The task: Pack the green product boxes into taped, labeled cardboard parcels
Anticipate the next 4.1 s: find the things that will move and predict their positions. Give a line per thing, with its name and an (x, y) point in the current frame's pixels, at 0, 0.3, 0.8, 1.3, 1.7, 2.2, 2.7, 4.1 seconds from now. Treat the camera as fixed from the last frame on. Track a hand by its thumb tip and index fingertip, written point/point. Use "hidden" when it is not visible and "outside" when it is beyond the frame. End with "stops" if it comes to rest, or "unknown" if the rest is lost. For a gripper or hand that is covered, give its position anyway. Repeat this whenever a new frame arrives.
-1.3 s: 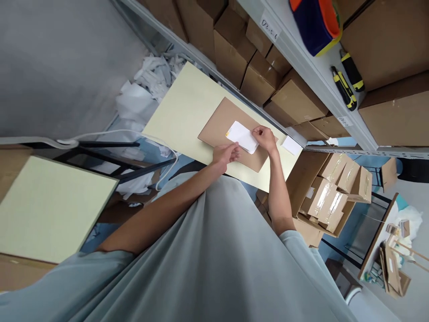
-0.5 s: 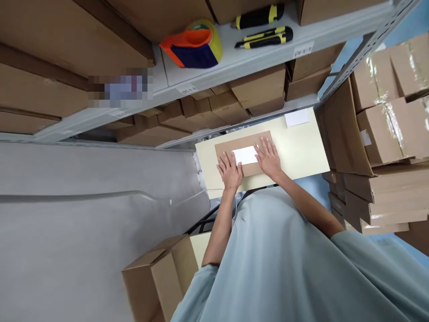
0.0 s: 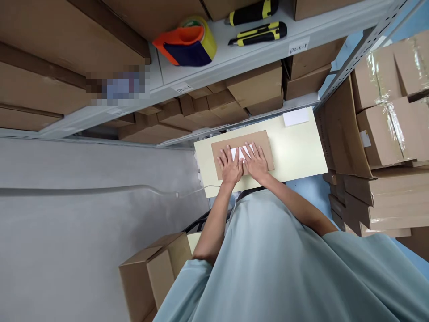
flat brown cardboard parcel: (242, 155) (242, 155) (245, 152) (210, 147) (197, 150) stops
white shipping label: (241, 154) (241, 154) (241, 153) (208, 145) (193, 148) stops
orange and blue tape dispenser: (186, 44) (186, 44) (186, 44) (186, 44) (171, 34) (198, 95) (205, 174) (196, 208)
left hand: (240, 160)/(235, 149) (231, 162)/(226, 151) (227, 163)/(225, 151) (207, 168)/(206, 157) (197, 167)/(195, 156) (184, 181)/(188, 168) (170, 229)/(141, 229) (139, 255)/(130, 260)
right hand: (245, 159)/(242, 147) (255, 158)/(253, 145) (256, 157)/(258, 145) (225, 155)/(232, 140) (167, 53)/(168, 21) (180, 121)/(193, 109) (193, 202)/(195, 186) (204, 215)/(199, 219)

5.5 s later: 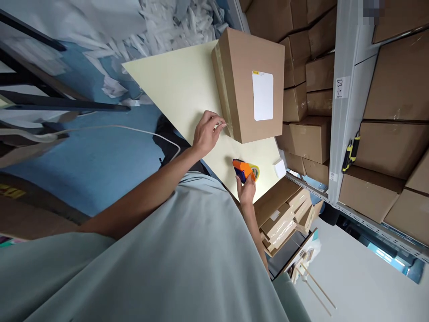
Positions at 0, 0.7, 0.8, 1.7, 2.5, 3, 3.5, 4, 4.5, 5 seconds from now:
flat brown cardboard parcel: (249, 87) (253, 91) (256, 91) (264, 116) (261, 129) (254, 140) (248, 139) (244, 146) (250, 142) (247, 138)
white shipping label: (263, 96) (264, 99) (266, 99) (268, 124) (266, 135) (258, 146) (253, 146) (252, 152) (257, 148) (255, 145)
orange and blue tape dispenser: (245, 171) (247, 171) (247, 172) (227, 168) (262, 177) (237, 169) (240, 178) (261, 182) (248, 171) (245, 187)
left hand: (225, 123)/(225, 125) (245, 129)/(229, 116) (257, 134)/(239, 117) (268, 148)/(275, 129) (253, 156)/(268, 140) (255, 161)/(266, 151) (254, 159)/(264, 156) (218, 177)/(229, 184) (258, 165)/(263, 154) (239, 172)/(239, 166)
right hand: (238, 176)/(244, 174) (238, 175)/(242, 172) (238, 175)/(242, 172) (218, 175)/(220, 172) (255, 181)/(257, 179) (231, 175)/(233, 168) (237, 183)/(237, 177) (254, 187)/(257, 184) (239, 177)/(243, 172) (243, 193)/(242, 188)

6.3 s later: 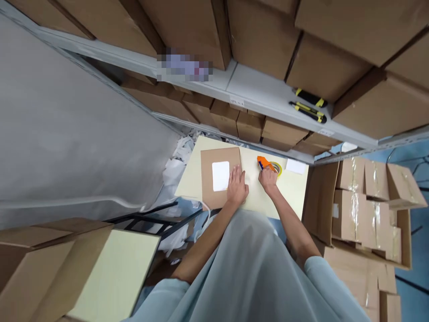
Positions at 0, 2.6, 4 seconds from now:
flat brown cardboard parcel: (221, 176) (228, 181) (230, 175)
orange and blue tape dispenser: (269, 166) (264, 90) (264, 90)
left hand: (243, 187)/(245, 173) (201, 177)/(209, 171) (222, 177)/(222, 171)

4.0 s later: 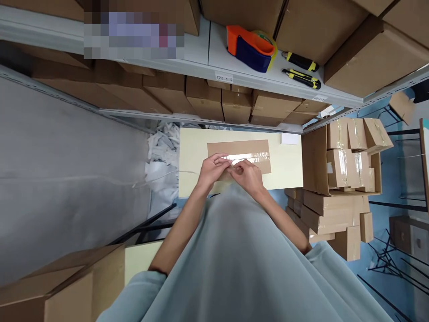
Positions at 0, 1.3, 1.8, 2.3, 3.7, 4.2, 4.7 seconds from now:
flat brown cardboard parcel: (239, 157) (243, 161) (245, 162) (245, 162) (252, 164) (304, 231) (330, 307)
white shipping label: hidden hidden hidden hidden (255, 183) (285, 247) (319, 321)
left hand: (234, 161)/(229, 156) (232, 161)/(232, 162) (236, 164)/(236, 162) (236, 164)/(237, 160) (235, 164)/(227, 165) (295, 223)/(285, 211) (329, 289)/(321, 276)
right hand: (231, 170)/(233, 170) (250, 162)/(249, 164) (252, 164)/(251, 166) (239, 172)/(235, 161) (284, 167)/(282, 162) (321, 258)/(319, 248) unknown

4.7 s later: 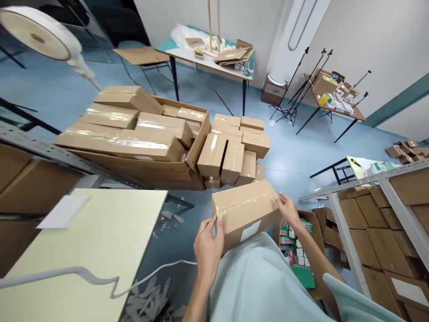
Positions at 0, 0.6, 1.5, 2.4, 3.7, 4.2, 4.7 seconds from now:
flat brown cardboard parcel: (245, 211) (302, 169) (297, 108) (256, 79) (180, 101) (181, 126) (184, 128)
white shipping label: (250, 231) (302, 178) hidden hidden hidden hidden hidden
left hand: (219, 218)/(220, 215) (292, 158)/(288, 160) (288, 104)/(286, 106) (255, 79)/(251, 82) unknown

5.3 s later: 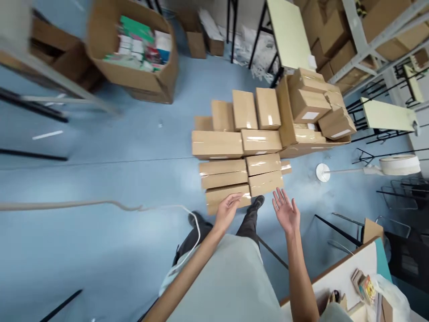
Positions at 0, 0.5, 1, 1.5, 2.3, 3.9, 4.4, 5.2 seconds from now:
green and pink product box: hidden hidden hidden hidden outside (105, 59) (97, 41) outside
left hand: (241, 200)/(242, 197) (19, 229)/(43, 231) outside outside outside (95, 60)/(90, 59) (89, 47)/(86, 47) outside
right hand: (291, 196)/(283, 190) (173, 186)/(165, 181) (99, 77)/(101, 75) outside outside unknown

